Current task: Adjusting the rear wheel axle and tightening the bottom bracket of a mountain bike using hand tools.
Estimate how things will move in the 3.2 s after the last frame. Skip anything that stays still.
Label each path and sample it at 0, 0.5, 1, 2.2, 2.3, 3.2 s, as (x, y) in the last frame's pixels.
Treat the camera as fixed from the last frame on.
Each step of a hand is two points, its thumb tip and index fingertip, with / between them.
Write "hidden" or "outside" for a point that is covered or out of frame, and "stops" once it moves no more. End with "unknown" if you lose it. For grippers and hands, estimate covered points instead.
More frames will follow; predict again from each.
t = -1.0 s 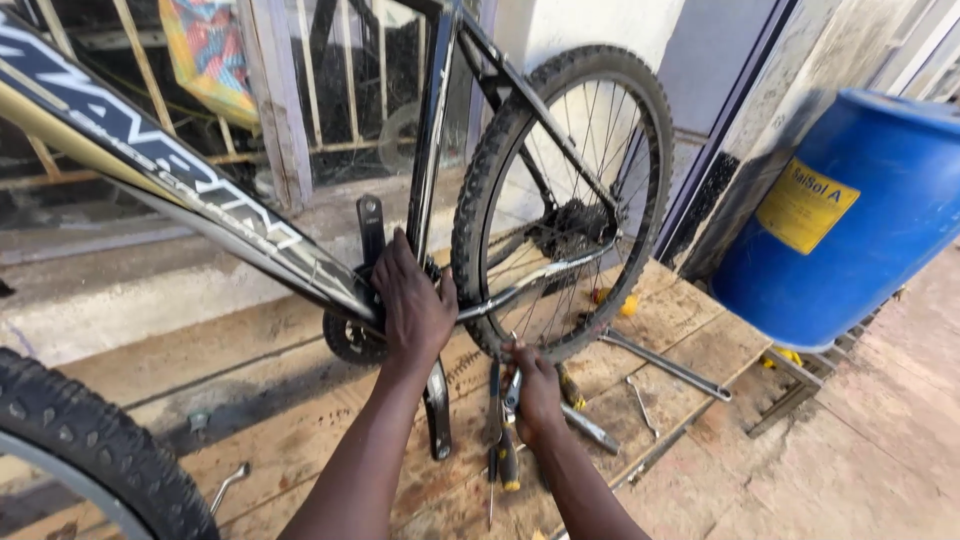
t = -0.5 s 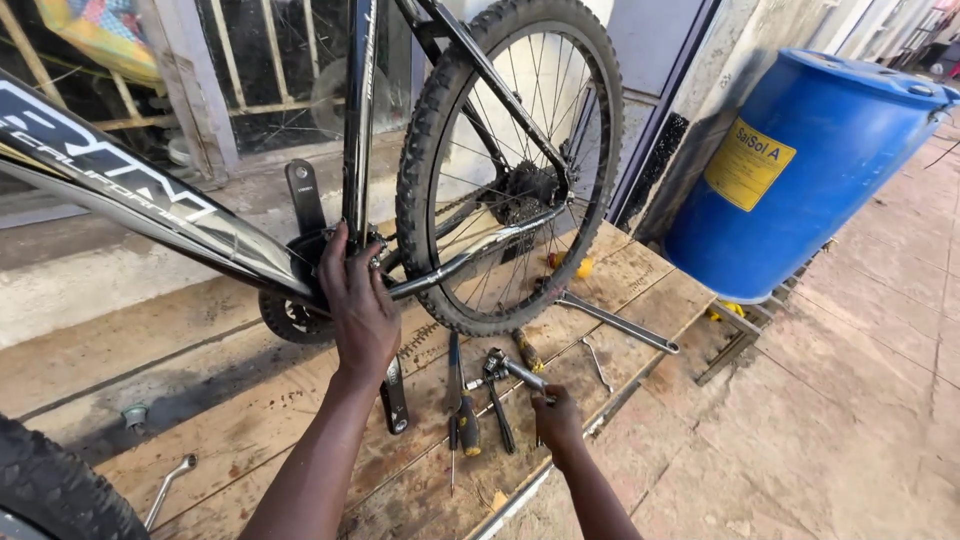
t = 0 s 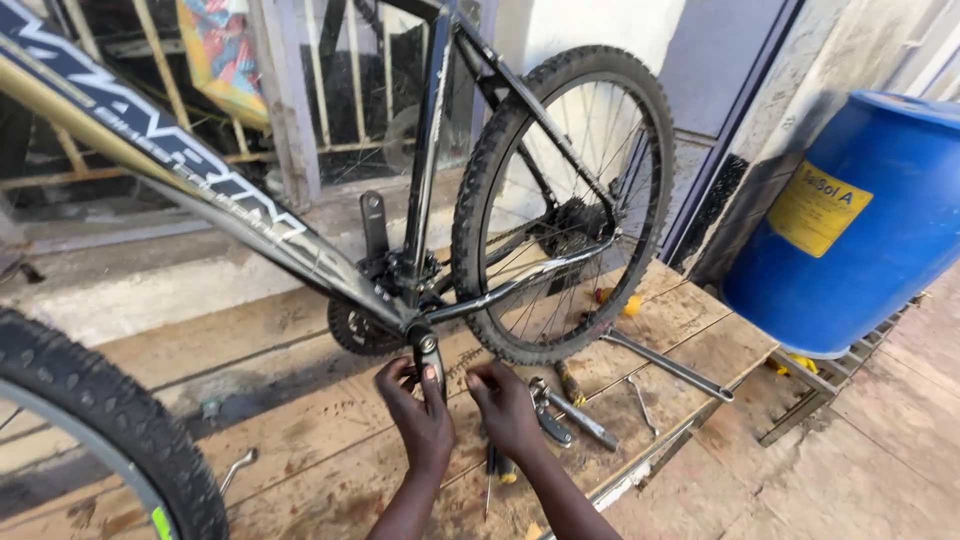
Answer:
black bicycle crank arm: (430, 375) (425, 391) (431, 383) (414, 392) (418, 386) (435, 377)
left hand: (424, 370)/(410, 361) (399, 330)/(424, 341) (415, 343)/(452, 365) (420, 346)/(426, 373) (418, 340)/(438, 381) (449, 387)/(454, 384)
right hand: (466, 376)/(467, 379) (430, 357)/(420, 405) (430, 357)/(412, 380) (384, 396)/(377, 421) (404, 385)/(397, 411) (495, 404)/(483, 421)

